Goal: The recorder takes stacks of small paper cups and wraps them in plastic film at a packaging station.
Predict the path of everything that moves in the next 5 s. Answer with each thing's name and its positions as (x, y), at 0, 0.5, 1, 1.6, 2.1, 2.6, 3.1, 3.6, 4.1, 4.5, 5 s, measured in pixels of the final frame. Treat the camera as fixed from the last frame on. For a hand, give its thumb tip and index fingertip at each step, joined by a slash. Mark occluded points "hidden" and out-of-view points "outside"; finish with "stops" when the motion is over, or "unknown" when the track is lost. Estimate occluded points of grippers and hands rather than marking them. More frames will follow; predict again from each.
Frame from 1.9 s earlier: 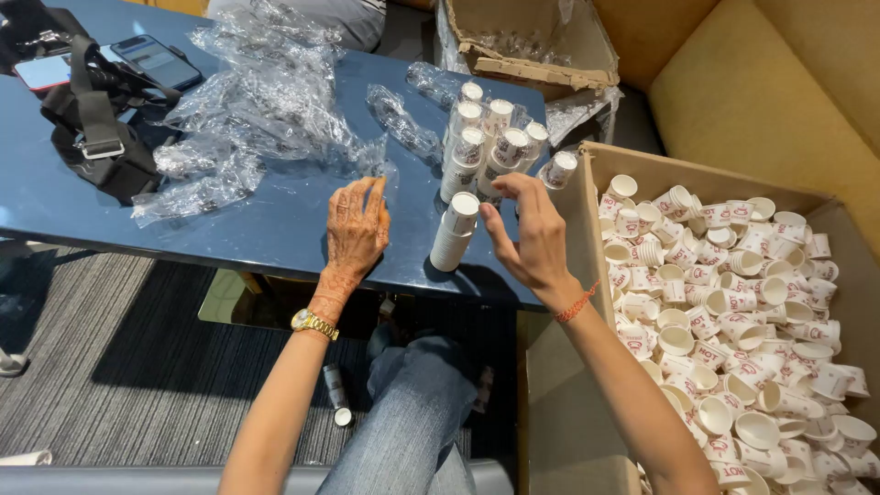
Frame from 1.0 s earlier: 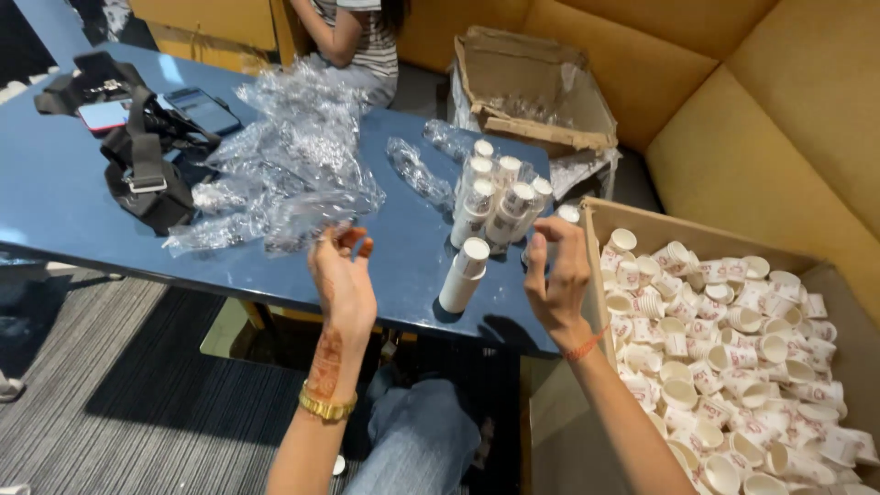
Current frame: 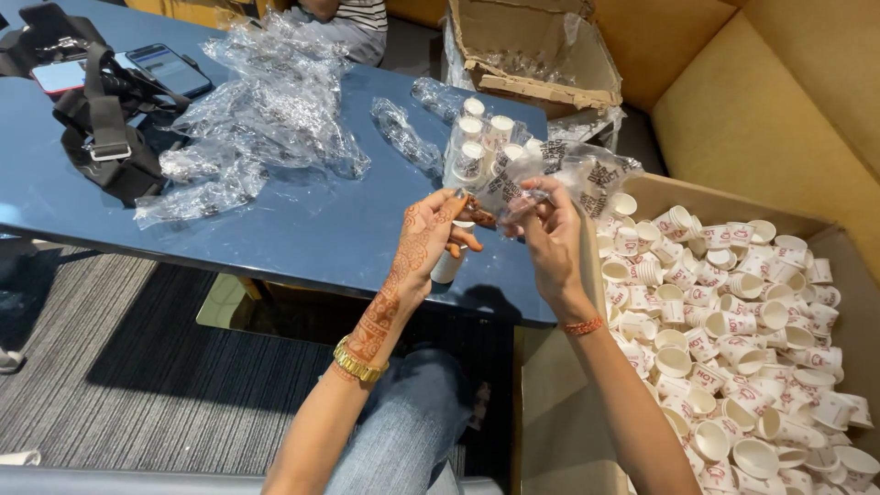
tall stack of paper cups: (448, 261) (448, 261) (445, 253) (460, 249) (462, 237) (452, 220) (440, 218) (456, 227) (446, 242) (444, 235) (422, 235)
clear plastic sleeve: (557, 179) (513, 184) (467, 194) (472, 243) (472, 236) (464, 235) (460, 241) (466, 237) (460, 242) (461, 231) (441, 230)
left hand: (461, 197)/(477, 205) (443, 202)/(457, 201) (437, 235)/(452, 231) (436, 272)/(434, 258) (438, 265)/(424, 229) (465, 261)/(436, 216) (458, 285)/(432, 235) (380, 237)/(384, 209) (286, 70)/(310, 37) (432, 214)/(428, 202) (372, 183)/(369, 136)
right hand: (522, 201)/(523, 185) (489, 222)/(483, 201) (485, 225)/(483, 209) (472, 273)/(478, 253) (473, 273)/(479, 258) (466, 287)/(483, 257) (448, 269)/(447, 237) (456, 283)/(456, 261) (451, 289)/(455, 270) (444, 282)/(455, 256) (438, 269)/(455, 258)

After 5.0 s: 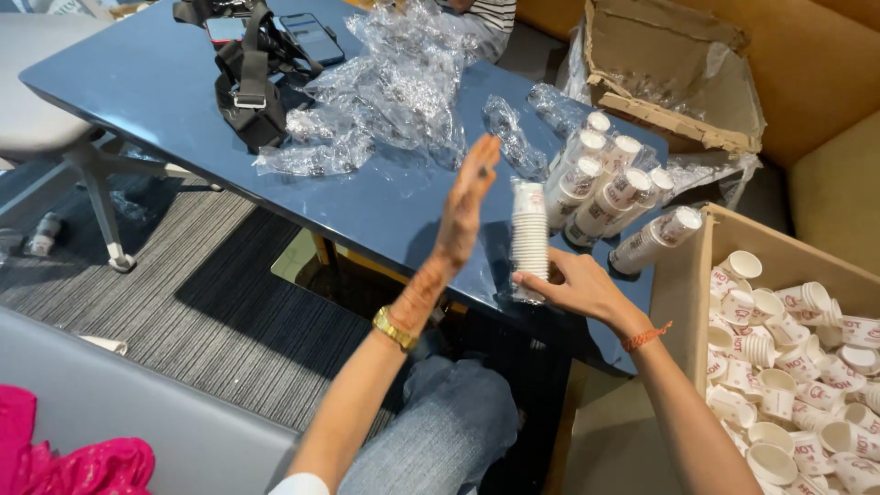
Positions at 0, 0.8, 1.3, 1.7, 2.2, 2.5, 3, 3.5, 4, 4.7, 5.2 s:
tall stack of paper cups: (529, 241) (513, 252) (512, 241) (519, 250) (515, 252) (509, 244) (507, 242) (504, 250) (503, 247) (503, 246) (491, 223)
clear plastic sleeve: (529, 241) (513, 252) (512, 241) (519, 250) (513, 252) (508, 244) (507, 242) (504, 250) (503, 247) (503, 246) (491, 221)
left hand: (482, 180)/(484, 134) (419, 117)/(419, 94) (511, 278)/(525, 238) (530, 301)/(536, 246) (507, 310)/(488, 272) (506, 310)/(499, 274) (482, 279)/(491, 263) (483, 279)/(490, 270) (510, 290)/(511, 253) (504, 287)/(501, 253) (496, 245)/(484, 217)
right hand: (519, 278)/(536, 272) (540, 246)/(527, 252) (525, 282)/(528, 242) (529, 281)/(533, 234) (525, 284)/(526, 239) (517, 281)/(526, 240) (505, 289)/(515, 252) (519, 288)/(518, 258) (516, 288)/(518, 258) (513, 285)/(515, 260) (510, 286)/(498, 256)

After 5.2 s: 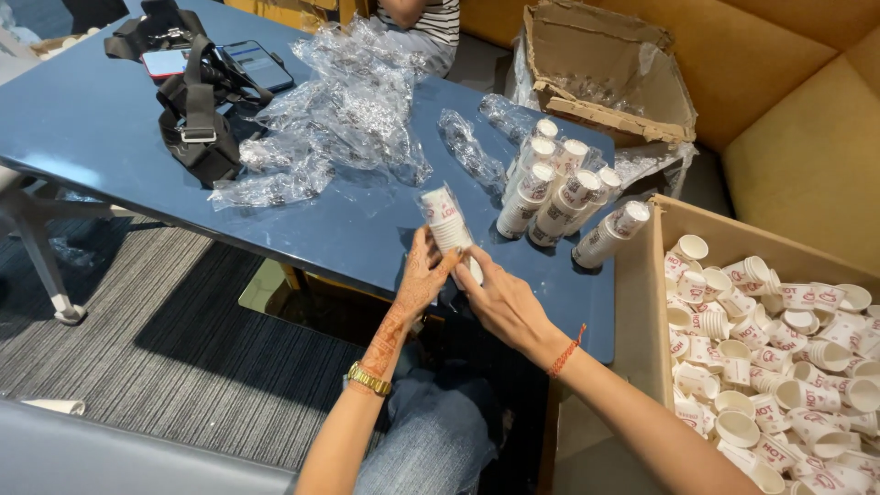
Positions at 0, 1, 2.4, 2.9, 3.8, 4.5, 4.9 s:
tall stack of paper cups: (450, 232) (499, 176) (507, 173) stops
clear plastic sleeve: (450, 230) (499, 176) (507, 173) stops
handful of paper cups: hidden hidden hidden hidden hidden (738, 314) (742, 263)
left hand: (458, 253)/(444, 226) (496, 216)/(470, 169) (486, 250)/(471, 221) (484, 250)/(470, 221) (484, 250)/(470, 221) (485, 250)/(471, 221) (488, 248)/(478, 225)
right hand: (475, 292)/(460, 264) (464, 332)/(447, 296) (675, 332)/(702, 336) (674, 336)/(698, 333) (682, 342)/(700, 329) (724, 304)/(755, 300) (765, 250)/(753, 243)

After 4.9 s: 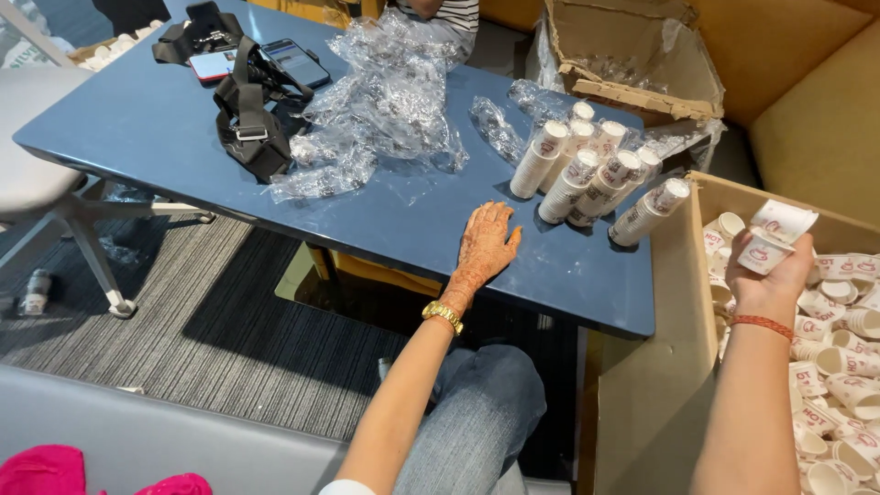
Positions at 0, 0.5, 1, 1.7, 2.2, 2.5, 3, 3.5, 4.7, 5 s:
handful of paper cups: (773, 237) (569, 245) (563, 244) (552, 235) (591, 220) (584, 224) (541, 250) stops
left hand: (518, 232)/(508, 210) (532, 228)/(526, 221) (535, 232)/(534, 234) (522, 218)/(524, 223) (531, 261)/(529, 232) (548, 266)/(533, 217) (523, 239)/(522, 238) (528, 232)/(527, 206) (549, 284)/(533, 226) (549, 283)/(545, 273)
right hand: (796, 223)/(784, 216) (559, 237)/(572, 224) (552, 239)/(568, 218) (554, 239)/(565, 212) (584, 223)/(603, 196) (578, 224)/(595, 201) (550, 261)/(546, 226) (557, 255)/(571, 230) (573, 211)/(589, 208) (553, 220)/(572, 208)

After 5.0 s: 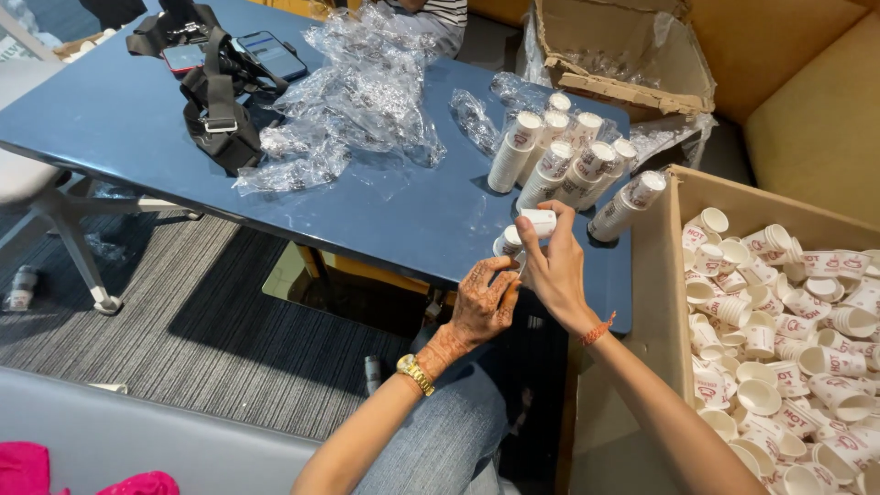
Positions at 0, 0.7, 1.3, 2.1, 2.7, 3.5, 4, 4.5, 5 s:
left hand: (521, 286)/(517, 276) (476, 218)/(466, 219) (490, 235)/(479, 216) (515, 256)/(499, 228) (515, 267)/(499, 235) (520, 274)/(505, 238) (519, 273)/(504, 239) (520, 268)/(503, 239) (518, 262)/(502, 225)
right hand: (523, 220)/(545, 207) (509, 252)/(524, 221) (498, 270)/(518, 230) (503, 269)/(514, 228) (506, 282)/(521, 247) (687, 295)/(714, 288) (684, 289)/(702, 289) (687, 280)/(698, 279) (741, 241)/(749, 236)

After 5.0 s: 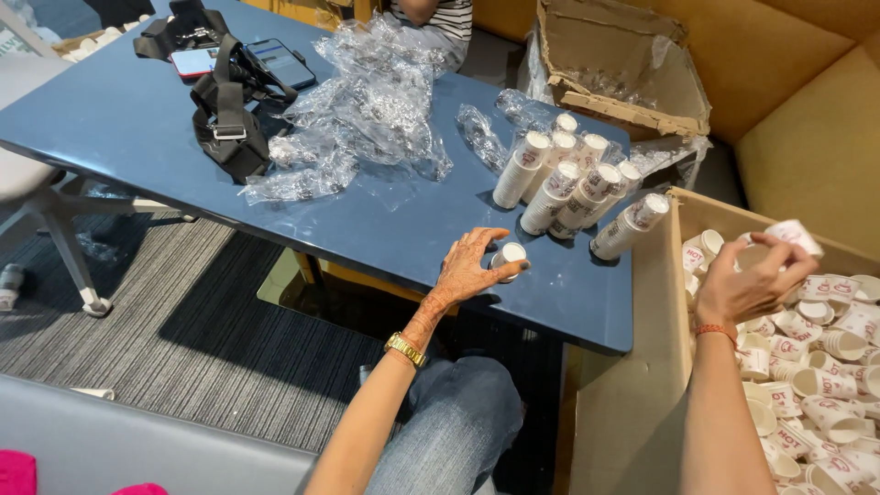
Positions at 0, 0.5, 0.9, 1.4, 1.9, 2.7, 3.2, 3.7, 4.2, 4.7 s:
short stack of paper cups: (789, 241) (506, 223) (474, 234) (500, 233) (477, 220) (478, 226) stops
white paper cup with red print: hidden hidden hidden hidden (557, 199) (566, 246) (567, 240) (566, 230) (548, 221) (518, 257)
left hand: (523, 273)/(506, 236) (471, 226)/(490, 219) (437, 212)/(488, 228) (480, 221)/(487, 233) (465, 214)/(471, 219) (490, 230)/(478, 213) stops
right hand: (736, 261)/(743, 256) (516, 257)/(510, 247) (486, 277)/(472, 269) (504, 279)/(489, 265) (550, 244)/(544, 230) (562, 236)/(570, 226) (550, 248)/(566, 228) (549, 231)/(575, 219) (537, 235)/(554, 198) (512, 275)/(524, 242)

